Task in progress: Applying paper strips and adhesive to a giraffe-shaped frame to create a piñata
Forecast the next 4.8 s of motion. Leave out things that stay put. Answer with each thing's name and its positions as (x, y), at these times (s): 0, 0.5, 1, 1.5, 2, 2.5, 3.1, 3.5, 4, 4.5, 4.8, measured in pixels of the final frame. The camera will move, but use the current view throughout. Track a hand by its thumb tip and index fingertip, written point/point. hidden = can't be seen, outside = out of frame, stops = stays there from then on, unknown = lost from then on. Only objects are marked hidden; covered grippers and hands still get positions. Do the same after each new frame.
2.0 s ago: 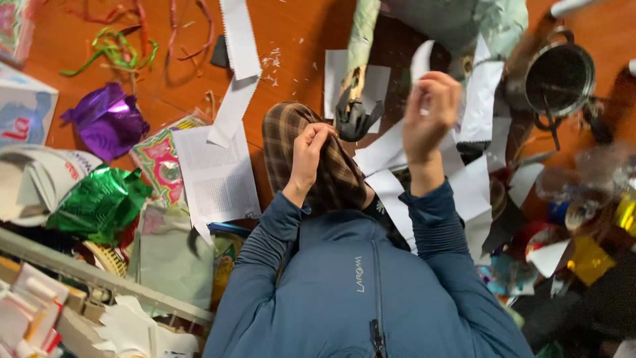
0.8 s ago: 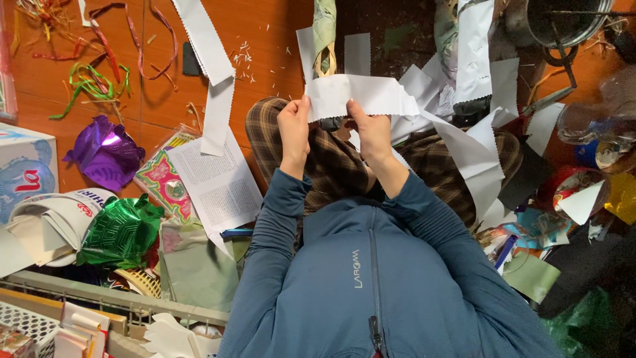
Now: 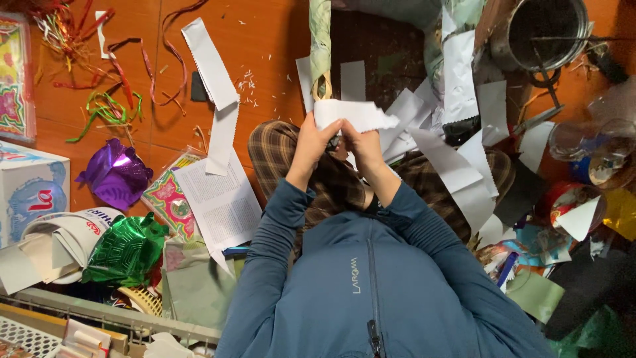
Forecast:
long white serrated paper strip: (358, 115) (351, 119) (323, 106) (253, 59) (343, 101) (399, 106) (346, 114) (301, 85) (389, 81) (371, 89) (337, 109)
paper-covered bamboo giraffe frame: (388, 15) outside outside outside outside (394, 9) (392, 21) (398, 11) (389, 9) (403, 13) (406, 14)
left hand: (342, 119)/(325, 113) (335, 99)/(330, 104) (337, 108)/(327, 94) (329, 22)/outside (347, 103)/(332, 102) (363, 121)/(327, 99) (350, 119)/(325, 106) (290, 56)/(259, 34) (351, 92)/(316, 72) (353, 109)/(324, 86) (368, 120)/(329, 83)
right hand: (340, 117)/(346, 137) (331, 111)/(348, 81) (329, 100)/(334, 95) (317, 119)/(342, 80) (353, 92)/(352, 105) (431, 105)/(396, 127) (340, 98)/(333, 106) (333, 101)/(344, 84) (352, 96)/(357, 108) (357, 97)/(349, 109) (338, 76)/(329, 88)

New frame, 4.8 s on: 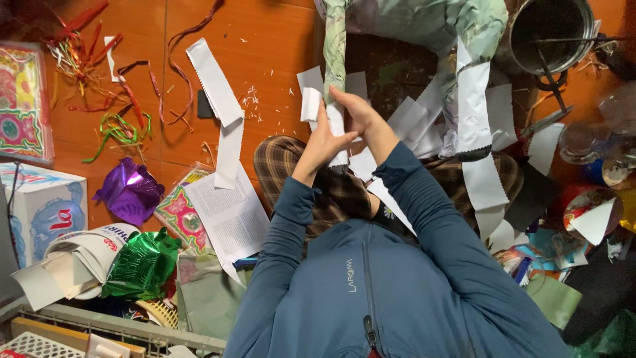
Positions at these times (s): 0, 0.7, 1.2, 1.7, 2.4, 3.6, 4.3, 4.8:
long white serrated paper strip: (333, 117) (363, 51) (341, 99) (335, 109) (334, 107) (337, 131) (328, 116) (315, 116)
paper-covered bamboo giraffe frame: (393, 22) (401, 23) (396, 17) (396, 23) (398, 10) (402, 8) (411, 3) (400, 9)
thin glue applicator stick: (551, 80) (551, 80) (551, 80) (551, 80) (551, 80) (551, 80) (551, 80) (556, 92)
left hand: (362, 127)/(324, 92) (357, 92)/(349, 54) (348, 109)/(321, 84) (341, 130)/(322, 114) (333, 120)/(329, 109) (349, 85)/(328, 61) (316, 50)/(322, 50) (305, 47)/(301, 46)
right hand: (332, 85)/(324, 96) (351, 97)/(345, 101) (358, 97)/(349, 108) (325, 72)/(329, 72) (325, 71)/(327, 65) (334, 72)/(340, 68) (377, 91)/(387, 58) (553, 104)/(555, 106)

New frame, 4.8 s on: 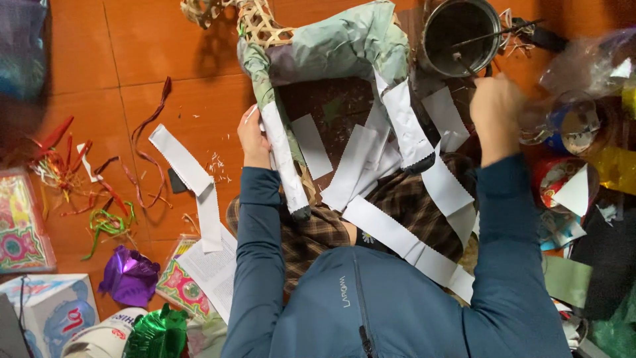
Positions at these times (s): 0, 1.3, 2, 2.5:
long white serrated paper strip: (283, 154) (298, 147) (302, 160) (300, 175)
thin glue applicator stick: (468, 69) (281, 128) (462, 63) (458, 88)
left hand: (256, 102)/(255, 102) (239, 109)/(269, 96) (291, 111)/(265, 94) (287, 110)/(280, 76)
right hand: (476, 79)/(479, 80) (318, 138)/(298, 129) (471, 93)/(473, 79) (386, 115)/(378, 101)

